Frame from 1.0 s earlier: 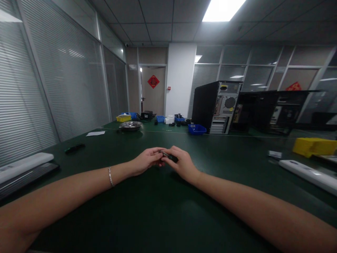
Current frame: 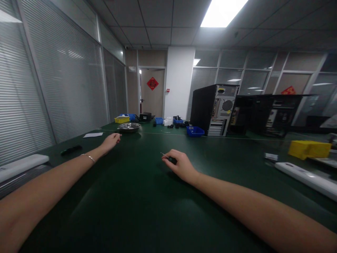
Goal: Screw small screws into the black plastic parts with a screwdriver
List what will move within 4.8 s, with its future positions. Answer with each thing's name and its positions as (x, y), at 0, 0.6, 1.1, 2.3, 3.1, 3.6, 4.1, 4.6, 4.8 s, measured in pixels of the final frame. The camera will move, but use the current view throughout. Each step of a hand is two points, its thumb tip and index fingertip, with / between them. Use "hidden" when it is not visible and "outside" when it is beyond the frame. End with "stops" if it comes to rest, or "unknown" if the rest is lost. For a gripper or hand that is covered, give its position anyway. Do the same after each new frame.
small dark-handled screwdriver: (171, 160) (185, 142) (179, 152) (175, 152) (171, 152) (170, 152) (171, 152) (170, 154) (169, 154)
small black plastic part: hidden (145, 148) (154, 153) (160, 155) (161, 156) (161, 156) (162, 156) (159, 153) (157, 152)
right hand: (165, 161)/(163, 160) (179, 143)/(177, 142) (177, 156)/(176, 154) (165, 152)/(164, 151) (162, 155)/(162, 155) (160, 152)/(161, 153) stops

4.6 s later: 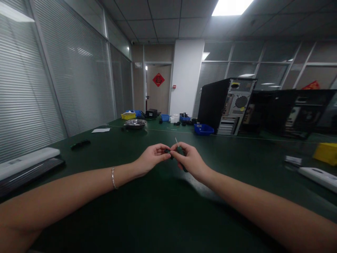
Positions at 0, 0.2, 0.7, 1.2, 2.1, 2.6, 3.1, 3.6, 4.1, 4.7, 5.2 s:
small dark-handled screwdriver: (181, 153) (181, 154) (180, 156) (178, 158) (180, 160) (181, 161) (180, 161) (181, 161) (181, 160) (180, 160) (181, 158)
small black plastic part: (170, 153) (168, 150) (126, 129) (137, 136) (164, 153) (166, 156) (166, 156) (167, 156) (166, 155) (165, 152) (168, 153)
left hand: (172, 157)/(173, 150) (171, 156)/(174, 149) (128, 129)/(131, 128) (116, 130)/(120, 131) (165, 156)/(169, 152) (167, 158)/(171, 154) (167, 158)/(170, 154) (167, 157)/(170, 153) (167, 155)/(168, 148) (166, 154)/(167, 147) (167, 157)/(171, 149)
right hand: (170, 152)/(171, 151) (170, 152)/(171, 152) (172, 158)/(171, 158) (170, 161)/(170, 159) (175, 161)/(169, 152) (175, 162)/(168, 154) (175, 163)/(167, 153) (175, 162)/(167, 152) (175, 162)/(168, 153) (175, 164)/(167, 150) (176, 159)/(171, 151)

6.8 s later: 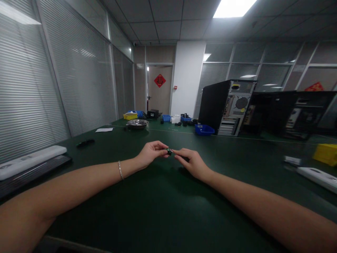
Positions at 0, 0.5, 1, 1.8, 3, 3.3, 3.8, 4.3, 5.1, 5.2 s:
small dark-handled screwdriver: (182, 157) (183, 155) (182, 155) (182, 156) (180, 156) (180, 156) (179, 158) (178, 158) stops
small black plastic part: (169, 151) (167, 150) (164, 160) (165, 164) (168, 158) (169, 156) (168, 157) (167, 160) hidden hidden
left hand: (168, 153)/(168, 148) (167, 150)/(167, 148) (171, 162)/(171, 166) (169, 173)/(168, 163) (166, 165)/(171, 154) (167, 163)/(171, 152) (168, 164)/(170, 154) (171, 157)/(173, 151) (115, 125)/(117, 127) (112, 125)/(113, 128)
right hand: (177, 157)/(170, 151) (177, 156)/(171, 150) (177, 156)/(171, 151) (176, 160)/(172, 154) (173, 158)/(171, 153) (173, 158)/(172, 155) (173, 160)/(172, 158) (172, 161)/(170, 157) (172, 163)/(169, 161) (173, 163)/(169, 161)

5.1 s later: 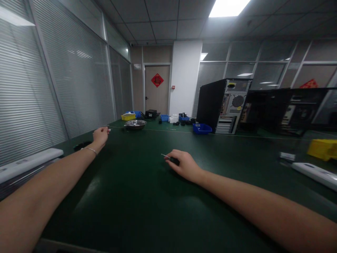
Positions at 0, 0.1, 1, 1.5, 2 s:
left hand: (111, 127)/(113, 129) (108, 127)/(110, 129) (163, 153)/(166, 149) stops
right hand: (168, 163)/(165, 161) (169, 163)/(165, 161) (174, 157)/(167, 150) (173, 158)/(165, 151) (173, 159)/(164, 151)

